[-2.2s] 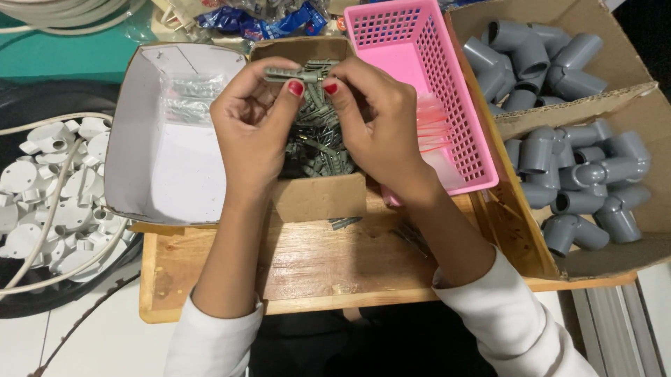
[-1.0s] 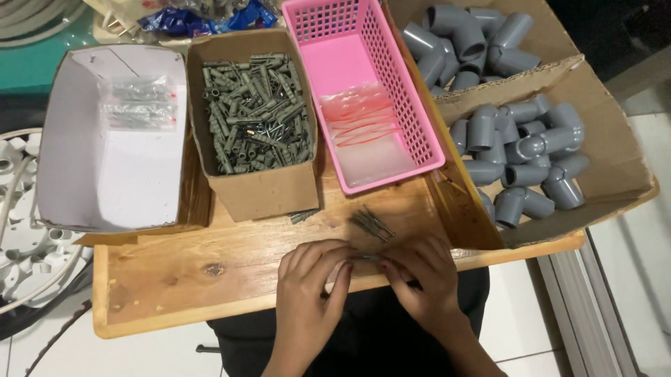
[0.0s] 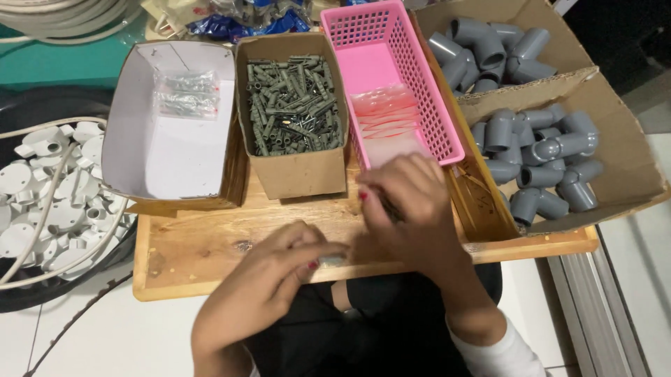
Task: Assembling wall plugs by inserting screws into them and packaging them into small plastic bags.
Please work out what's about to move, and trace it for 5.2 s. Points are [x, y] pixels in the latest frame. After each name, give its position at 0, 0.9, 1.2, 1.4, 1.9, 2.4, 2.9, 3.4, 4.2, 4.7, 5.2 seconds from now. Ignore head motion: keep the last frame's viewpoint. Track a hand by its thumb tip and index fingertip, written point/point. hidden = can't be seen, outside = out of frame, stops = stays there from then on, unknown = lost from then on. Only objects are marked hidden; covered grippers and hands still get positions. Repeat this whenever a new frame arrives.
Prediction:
grey ribbed wall plug: [331, 259] [277, 39] [268, 37] [267, 36] [267, 39] [264, 46] [279, 46] [290, 54] [282, 53] [293, 59] [286, 57]
silver metal screw: hidden hidden hidden hidden [304, 65] [287, 64] [302, 56] [315, 55] [312, 49] [319, 60] [308, 60]
left hand: [312, 257]/[347, 249] [282, 43]/[277, 32] [277, 46]/[263, 36] [277, 45]/[265, 38] [271, 42]/[268, 41] [260, 40]/[257, 41] [290, 56]/[269, 33] [303, 61]/[280, 31] [290, 55]/[270, 39] [305, 63]/[279, 36] [295, 62]/[267, 30]
right hand: [363, 185]/[358, 183] [295, 121]/[303, 110] [291, 103]/[287, 102] [307, 86]/[309, 82] [301, 82]/[302, 75] [302, 85]/[297, 78] [320, 72]/[311, 61] [332, 56]/[325, 66] [319, 64]/[315, 47] [333, 51]/[345, 99] [314, 68]/[316, 71]

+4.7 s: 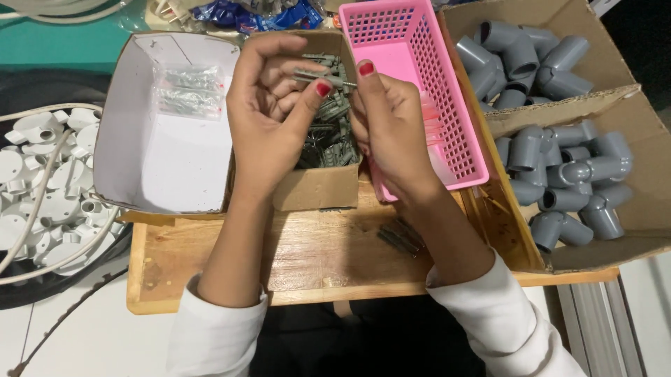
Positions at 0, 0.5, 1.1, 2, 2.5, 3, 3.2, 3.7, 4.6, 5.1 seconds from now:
grey ribbed wall plug: [316, 78] [307, 73] [302, 69] [372, 137] [387, 264] [380, 246] stops
silver metal screw: [348, 85] [336, 86] [337, 80] [402, 146] [406, 277] [397, 266] stops
grey ribbed wall plug: [333, 209] hidden hidden hidden hidden hidden [346, 227] [307, 222] [277, 49] [301, 59]
left hand: [328, 80]/[300, 48] [315, 77]/[286, 38] [313, 75]/[271, 22] [375, 145]/[381, 115] [340, 281]/[370, 266] [325, 232]/[330, 215] [334, 227]/[341, 218] [296, 199]/[320, 189] [272, 65]/[279, 39] [290, 72]/[303, 56]
right hand: [360, 68]/[370, 120] [339, 89]/[339, 89] [340, 88]/[334, 89] [403, 142]/[401, 167] [406, 277]/[406, 281] [402, 260]/[405, 268] [408, 217]/[412, 229] [335, 145]/[318, 137] [315, 117]/[316, 120] [361, 52]/[343, 22]

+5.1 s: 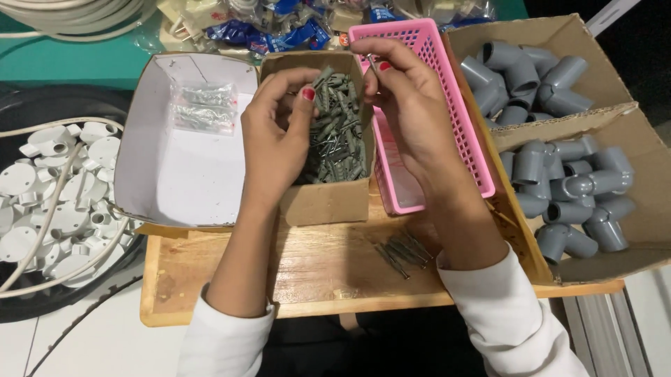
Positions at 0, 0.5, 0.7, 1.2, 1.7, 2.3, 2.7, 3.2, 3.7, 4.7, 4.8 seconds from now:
grey ribbed wall plug: [321, 80] [340, 97] [338, 96] [335, 96] [332, 93] [305, 84] [312, 88] [306, 86] [307, 88] [310, 90] [312, 91]
silver metal screw: [372, 65] [365, 69] [362, 70] [357, 72] [355, 74] [336, 82] [342, 86] [336, 87] [334, 95] stops
left hand: [307, 90]/[320, 76] [328, 102]/[345, 92] [327, 101]/[341, 94] [330, 99]/[340, 92] [330, 99]/[335, 90] [316, 87]/[310, 74] [321, 91]/[307, 67] [313, 89]/[259, 37] [313, 91]/[250, 37] [317, 95]/[265, 38] [320, 96]/[278, 44]
right hand: [374, 72]/[357, 45] [368, 60]/[367, 46] [364, 62]/[363, 45] [357, 66]/[356, 49] [357, 66]/[362, 48] [347, 78]/[342, 87] [350, 77]/[345, 96] [343, 83]/[340, 99] [340, 87]/[335, 108] [338, 97]/[334, 115] [340, 94]/[335, 114]

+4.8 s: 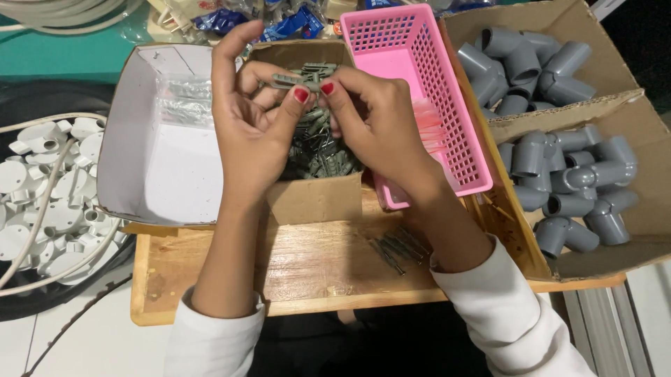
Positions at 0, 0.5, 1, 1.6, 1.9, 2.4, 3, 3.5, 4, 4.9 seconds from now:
grey ribbed wall plug: [296, 82] [373, 260] [390, 259] [399, 263] stops
silver metal screw: [322, 89] [398, 262] [407, 272] [420, 277] stops
clear zip bag with red seal: hidden [418, 176] [418, 176] [418, 176] [414, 169] [413, 165] [436, 202] [381, 249] [376, 260] [400, 237]
left hand: [306, 87]/[259, 32] [369, 267]/[370, 244] [390, 291]/[375, 244] [434, 213]/[439, 171] [399, 169]/[425, 139] [404, 169]/[424, 130] [466, 327]/[378, 206] [339, 254]/[348, 255] [356, 279]/[313, 231] [328, 265]/[303, 231]
right hand: [327, 85]/[323, 106] [391, 264]/[389, 251] [415, 255]/[417, 244] [437, 166]/[430, 151] [410, 166]/[412, 152] [421, 154]/[416, 145] [482, 216]/[484, 226] [444, 243]/[440, 242] [438, 244]/[434, 241] [465, 245]/[459, 242]

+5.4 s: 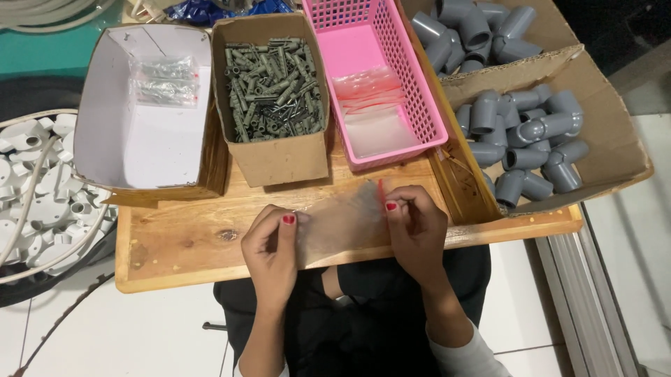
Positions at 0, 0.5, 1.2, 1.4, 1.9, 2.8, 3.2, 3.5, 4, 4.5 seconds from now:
grey ribbed wall plug: [363, 209] [363, 209] [363, 209] [363, 209] [363, 209] [331, 216] [317, 221] hidden hidden hidden
silver metal screw: [379, 219] [379, 219] [379, 219] [379, 219] [379, 219] [342, 218] [326, 221] hidden hidden hidden
clear zip bag with red seal: [342, 223] [329, 254] [323, 213] [318, 212] [315, 213] [301, 212] [300, 212] [304, 213] [327, 215] [342, 190]
left hand: [292, 211]/[311, 220] [313, 249]/[338, 195] [338, 236]/[344, 182] [342, 223]/[344, 176] [355, 246]/[346, 178] [331, 226]/[341, 180] [329, 231]/[340, 182] [329, 234]/[340, 181] [328, 255]/[319, 168] [288, 230]/[311, 183]
right hand: [392, 199]/[388, 201] [376, 227]/[375, 231] [390, 197]/[388, 185] [383, 201]/[381, 184] [390, 196]/[383, 184] [331, 220]/[333, 215] [327, 223]/[328, 228] [326, 247]/[317, 238] [366, 211]/[365, 209] [393, 231]/[390, 224]

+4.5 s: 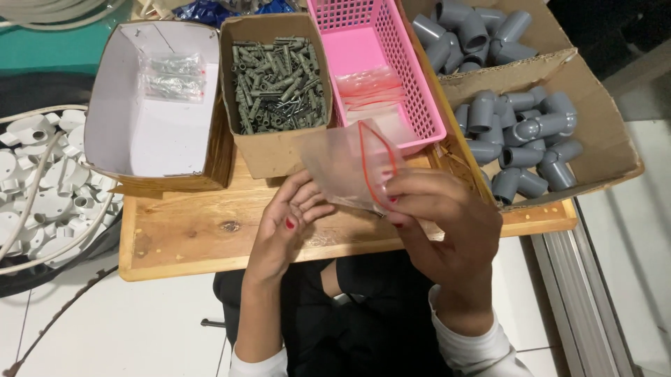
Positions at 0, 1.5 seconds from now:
clear zip bag with red seal: [351, 168] [341, 202]
left hand: [294, 216]/[316, 175] [281, 204]/[309, 173]
right hand: [397, 211]/[395, 205] [388, 185]/[394, 170]

